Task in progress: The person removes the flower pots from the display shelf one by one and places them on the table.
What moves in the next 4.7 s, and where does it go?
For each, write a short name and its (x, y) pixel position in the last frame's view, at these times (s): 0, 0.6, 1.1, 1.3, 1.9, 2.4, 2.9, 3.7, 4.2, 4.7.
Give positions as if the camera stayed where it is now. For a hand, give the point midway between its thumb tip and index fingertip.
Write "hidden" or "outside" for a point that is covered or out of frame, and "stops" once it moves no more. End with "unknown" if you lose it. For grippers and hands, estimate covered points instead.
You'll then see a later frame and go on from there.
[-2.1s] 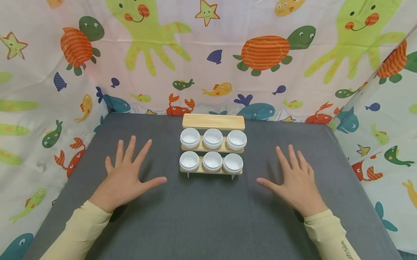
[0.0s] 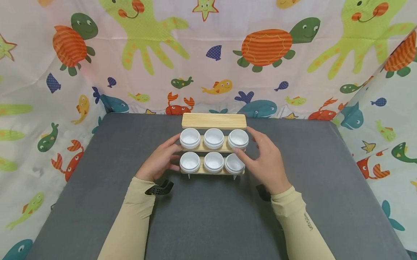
small white flower pot: (238, 139) (238, 139) (236, 139) (237, 139) (241, 141) (251, 140) (257, 141) (256, 146) (256, 148) (255, 150)
right hand: (241, 139) (239, 140) (238, 140) (238, 140) (242, 142) (253, 142) (258, 143) (258, 147) (257, 149) (256, 150)

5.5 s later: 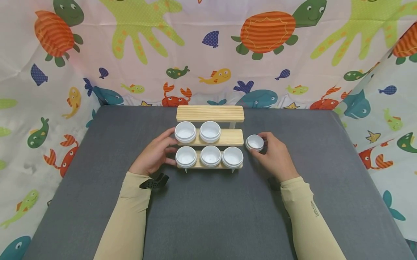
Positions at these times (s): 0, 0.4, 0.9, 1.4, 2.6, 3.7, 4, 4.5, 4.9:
small white flower pot: (210, 131) (210, 131) (210, 131) (210, 131) (211, 132) (218, 132) (231, 132) (249, 134) (265, 133)
right hand: (256, 142) (256, 143) (256, 142) (256, 135) (211, 132) (218, 132) (230, 132) (251, 133) (265, 133)

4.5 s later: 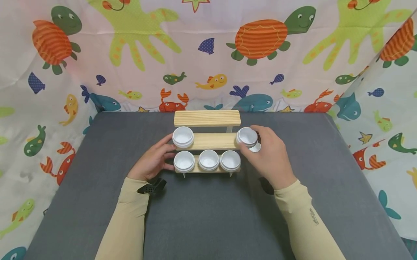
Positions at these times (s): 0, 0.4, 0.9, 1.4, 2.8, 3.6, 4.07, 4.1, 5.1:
small white flower pot: (246, 137) (262, 136) (269, 138) (272, 142) (271, 146) stops
right hand: (248, 137) (262, 136) (270, 137) (273, 140) (272, 145) stops

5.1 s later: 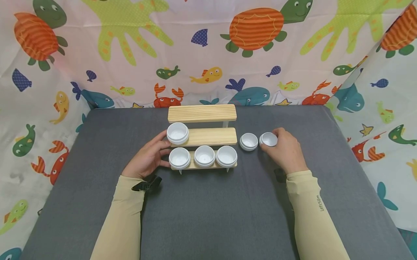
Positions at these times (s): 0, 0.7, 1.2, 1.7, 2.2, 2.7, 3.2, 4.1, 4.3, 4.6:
small white flower pot: (177, 133) (177, 133) (177, 133) (177, 133) (178, 132) (178, 136) (178, 136) (208, 135) (216, 135) (228, 134)
right hand: (268, 139) (267, 131) (233, 130) (188, 130) (177, 131) (176, 137) (175, 137) (207, 137) (215, 137) (227, 135)

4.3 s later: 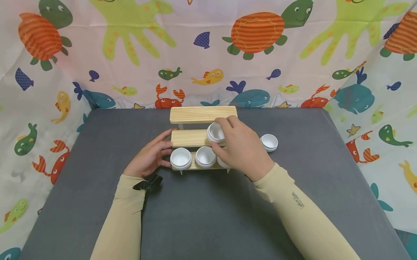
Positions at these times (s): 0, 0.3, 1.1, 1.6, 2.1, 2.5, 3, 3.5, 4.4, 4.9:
small white flower pot: (217, 134) (228, 132) (266, 133) (283, 132) (289, 135) (290, 137) stops
right hand: (216, 134) (228, 132) (264, 132) (282, 132) (287, 133) (289, 136) stops

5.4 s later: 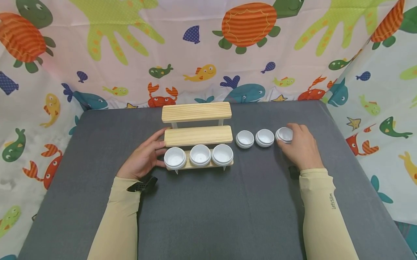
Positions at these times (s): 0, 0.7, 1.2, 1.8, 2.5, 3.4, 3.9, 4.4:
right hand: (283, 133) (284, 134) (285, 130) (255, 133) (224, 154) (220, 154) stops

